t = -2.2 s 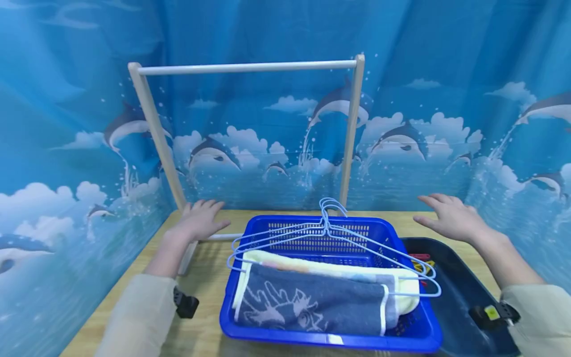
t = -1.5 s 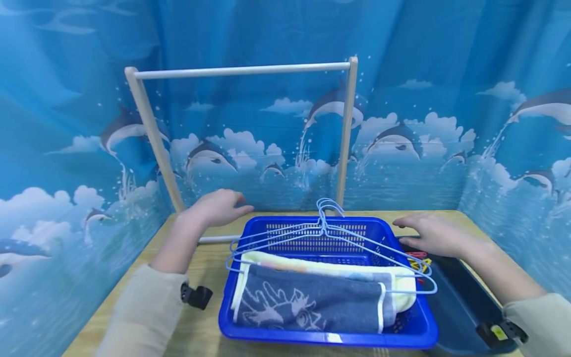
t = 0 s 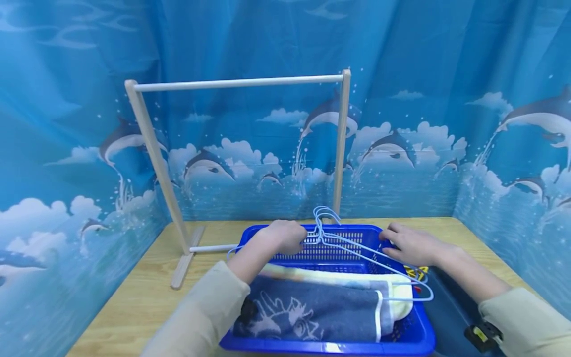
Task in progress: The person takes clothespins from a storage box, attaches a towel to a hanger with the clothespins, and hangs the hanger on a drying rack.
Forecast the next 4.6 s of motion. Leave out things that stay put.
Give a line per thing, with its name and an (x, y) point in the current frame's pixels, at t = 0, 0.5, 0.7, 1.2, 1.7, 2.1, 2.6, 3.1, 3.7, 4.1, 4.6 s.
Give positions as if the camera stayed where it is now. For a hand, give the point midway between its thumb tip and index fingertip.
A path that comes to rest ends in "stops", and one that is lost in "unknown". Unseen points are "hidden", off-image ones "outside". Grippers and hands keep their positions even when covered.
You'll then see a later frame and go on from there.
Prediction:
light blue wire hanger: (320, 241) (320, 240) (321, 239) (319, 233) (319, 221) (316, 210) (317, 192) (317, 179) (319, 175) (321, 169) (318, 148)
dark blue dragon towel: (309, 309) (309, 310) (309, 310) (308, 310) (307, 306) (307, 301) (307, 293) (307, 286) (308, 284) (309, 282) (308, 277)
left hand: (302, 247) (297, 248) (295, 247) (292, 240) (292, 230) (285, 219) (284, 201) (281, 189) (280, 186) (284, 177) (277, 158)

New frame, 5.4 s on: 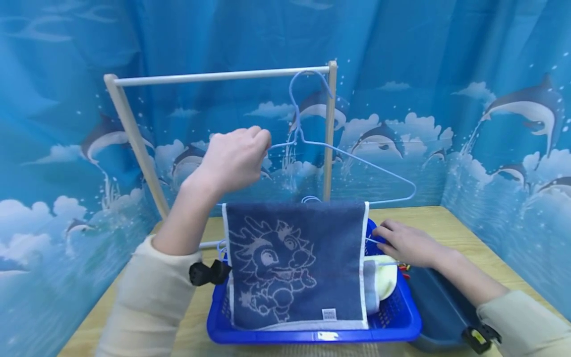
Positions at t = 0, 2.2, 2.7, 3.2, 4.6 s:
light blue wire hanger: (299, 141) (300, 150) (303, 158) stops
left hand: (262, 151) (263, 160) (269, 165) stops

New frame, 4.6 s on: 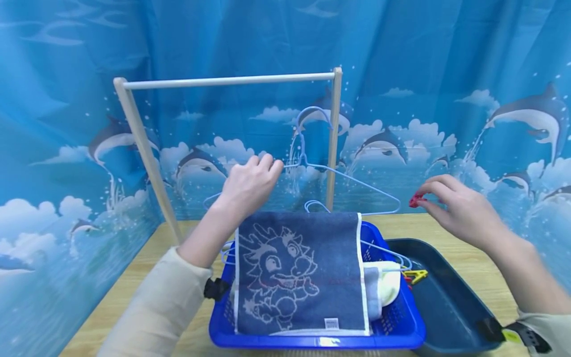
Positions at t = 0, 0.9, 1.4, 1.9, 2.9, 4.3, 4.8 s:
red clothespin: (417, 200) (378, 203) (363, 211) (360, 212) stops
right hand: (419, 203) (379, 207) (367, 210) (361, 212) (356, 215) (404, 245) unknown

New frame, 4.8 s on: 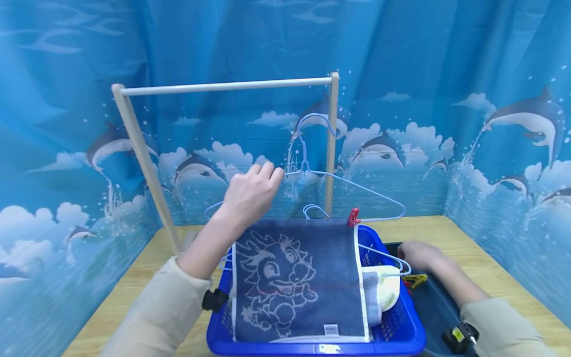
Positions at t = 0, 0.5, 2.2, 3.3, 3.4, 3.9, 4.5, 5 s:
yellow clothespin: hidden hidden hidden (363, 219) (357, 219) (331, 218) (292, 221) (277, 226)

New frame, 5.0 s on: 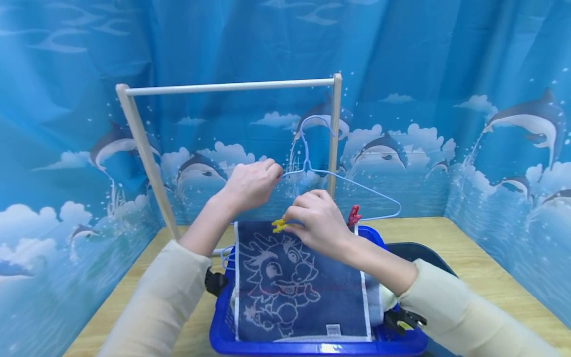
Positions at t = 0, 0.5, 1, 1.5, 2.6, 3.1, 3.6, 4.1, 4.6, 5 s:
light blue wire hanger: (307, 169) (307, 168) (306, 168) (303, 169) (303, 167) (301, 165) (296, 160) (275, 151) (251, 143) (233, 139)
dark blue dragon towel: (302, 281) (301, 281) (302, 281) (302, 282) (301, 281) (301, 280) (299, 278) (287, 273) (271, 266) (260, 261)
red clothespin: (354, 216) (354, 215) (353, 213) (352, 212) (353, 212) (352, 210) (351, 207) (337, 198) (317, 185) (300, 178)
yellow clothespin: (280, 225) (270, 224) (268, 226) (269, 228) (268, 221) (266, 219) (261, 217) (244, 214) (224, 210) (212, 208)
left hand: (278, 179) (277, 179) (276, 178) (274, 179) (273, 178) (272, 177) (265, 171) (245, 166) (221, 160) (205, 158)
right hand: (283, 226) (273, 224) (272, 224) (269, 229) (285, 227) (310, 218) (358, 177) (372, 159) (354, 167) (335, 173)

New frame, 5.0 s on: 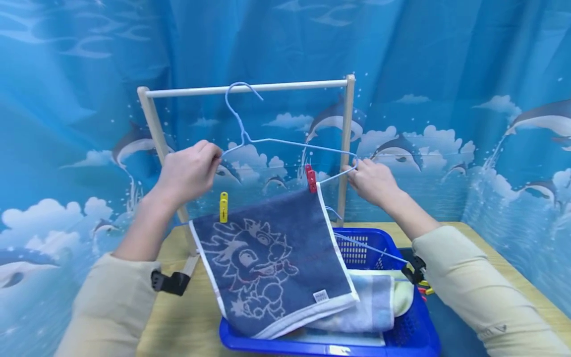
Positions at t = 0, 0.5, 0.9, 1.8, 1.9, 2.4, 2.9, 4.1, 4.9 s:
light blue wire hanger: (245, 140) (228, 143) (218, 143) (194, 143) (193, 143) (183, 132) (176, 122) (174, 125) (168, 136)
dark blue dragon towel: (270, 260) (259, 258) (252, 256) (222, 250) (220, 249) (209, 230) (206, 220) (200, 219) (193, 226)
red clothespin: (310, 178) (292, 175) (283, 173) (252, 173) (249, 173) (239, 160) (234, 150) (226, 151) (219, 160)
yellow clothespin: (224, 206) (211, 208) (203, 208) (177, 204) (175, 204) (169, 194) (167, 186) (168, 188) (164, 196)
left hand: (218, 158) (203, 162) (193, 162) (165, 163) (164, 163) (155, 154) (150, 144) (153, 147) (149, 157)

